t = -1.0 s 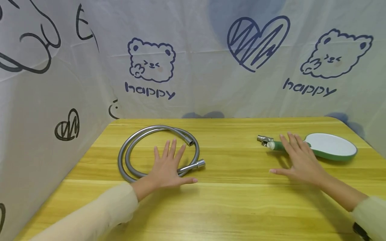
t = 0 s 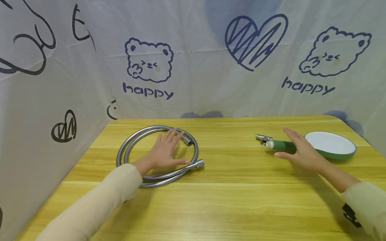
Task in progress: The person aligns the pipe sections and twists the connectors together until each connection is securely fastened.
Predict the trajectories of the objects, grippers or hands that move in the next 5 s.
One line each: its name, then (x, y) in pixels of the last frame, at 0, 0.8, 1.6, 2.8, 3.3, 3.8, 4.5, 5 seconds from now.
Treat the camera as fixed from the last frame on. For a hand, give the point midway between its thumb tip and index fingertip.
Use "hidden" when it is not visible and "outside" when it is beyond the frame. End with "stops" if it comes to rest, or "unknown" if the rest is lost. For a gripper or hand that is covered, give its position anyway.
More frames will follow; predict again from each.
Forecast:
green and white shower head: (314, 145) (314, 145) (314, 144) (313, 145) (312, 147) (309, 148) (300, 150) (294, 151)
left hand: (186, 144) (183, 140) (185, 140) (184, 140) (185, 140) (188, 138) (191, 136) (197, 137)
right hand: (273, 139) (274, 143) (275, 144) (273, 145) (271, 148) (269, 149) (259, 150) (254, 149)

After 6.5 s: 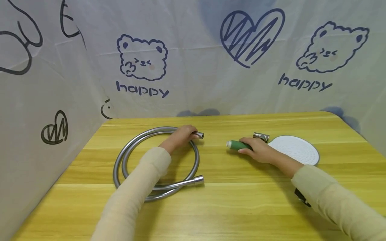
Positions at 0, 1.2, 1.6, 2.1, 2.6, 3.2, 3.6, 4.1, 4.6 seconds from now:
green and white shower head: (275, 149) (258, 144) (255, 143) (252, 143) stops
right hand: (235, 146) (219, 140) (215, 139) (213, 140) stops

